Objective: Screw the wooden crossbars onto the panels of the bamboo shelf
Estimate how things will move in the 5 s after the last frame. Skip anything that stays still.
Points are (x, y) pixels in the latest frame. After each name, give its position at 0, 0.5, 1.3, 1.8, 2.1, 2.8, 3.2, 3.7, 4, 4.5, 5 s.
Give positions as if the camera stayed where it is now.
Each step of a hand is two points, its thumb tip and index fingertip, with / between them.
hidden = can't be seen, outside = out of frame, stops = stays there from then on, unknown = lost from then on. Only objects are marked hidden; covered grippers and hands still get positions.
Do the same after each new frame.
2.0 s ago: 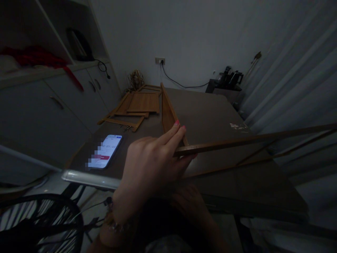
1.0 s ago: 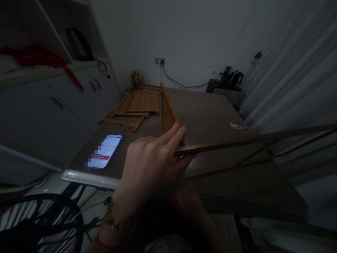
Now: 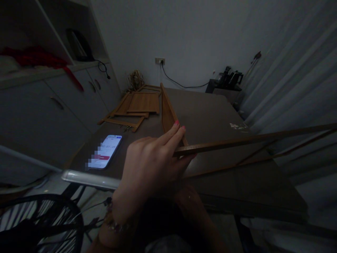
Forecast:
right hand: (175, 197)/(172, 200) (175, 200)/(169, 197) (176, 200)/(175, 200) (176, 199)/(178, 198) (176, 199)/(180, 200) (177, 199)/(181, 201) (179, 199)/(176, 198) (179, 200)/(171, 195) (178, 199)/(169, 193) (173, 200)/(170, 196) (178, 201)/(169, 193)

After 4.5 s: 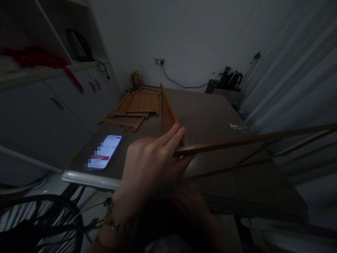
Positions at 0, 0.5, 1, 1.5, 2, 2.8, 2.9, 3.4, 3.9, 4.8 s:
right hand: (173, 200)/(170, 196) (178, 201)/(170, 193) (174, 202)/(172, 197) (173, 202)/(173, 198) (171, 202)/(173, 197) (175, 198)/(174, 199) (175, 198)/(175, 199) (176, 199)/(171, 196) (176, 199)/(171, 200) (180, 198)/(171, 194)

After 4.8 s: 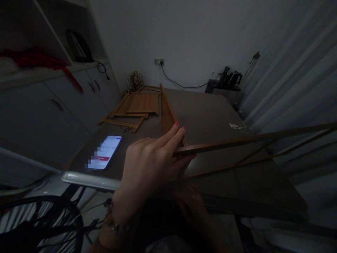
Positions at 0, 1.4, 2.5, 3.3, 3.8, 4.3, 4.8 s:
long bamboo side frame with crossbars: (247, 141) (252, 140) (260, 141) (258, 141) stops

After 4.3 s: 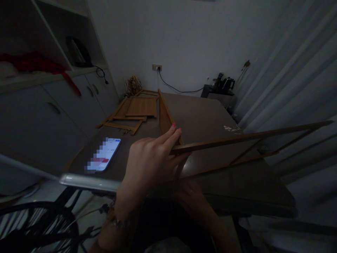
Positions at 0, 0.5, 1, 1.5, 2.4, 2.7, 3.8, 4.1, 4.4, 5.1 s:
right hand: (176, 199)/(172, 197) (175, 200)/(171, 198) (177, 197)/(178, 198) (175, 196)/(177, 200) (170, 202)/(170, 197) (169, 203)/(169, 196) (172, 196)/(172, 198) (172, 199)/(171, 199) (172, 199)/(166, 195) (176, 196)/(175, 193)

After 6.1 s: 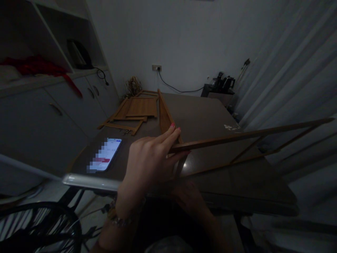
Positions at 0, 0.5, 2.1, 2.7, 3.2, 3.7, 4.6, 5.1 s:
long bamboo side frame with crossbars: (241, 136) (241, 136) (242, 136) (241, 136) (243, 145) (242, 140) (245, 141) (246, 141)
bamboo shelf panel: (165, 120) (165, 120) (165, 120) (166, 120) (170, 119) (170, 120) (171, 119) (172, 118)

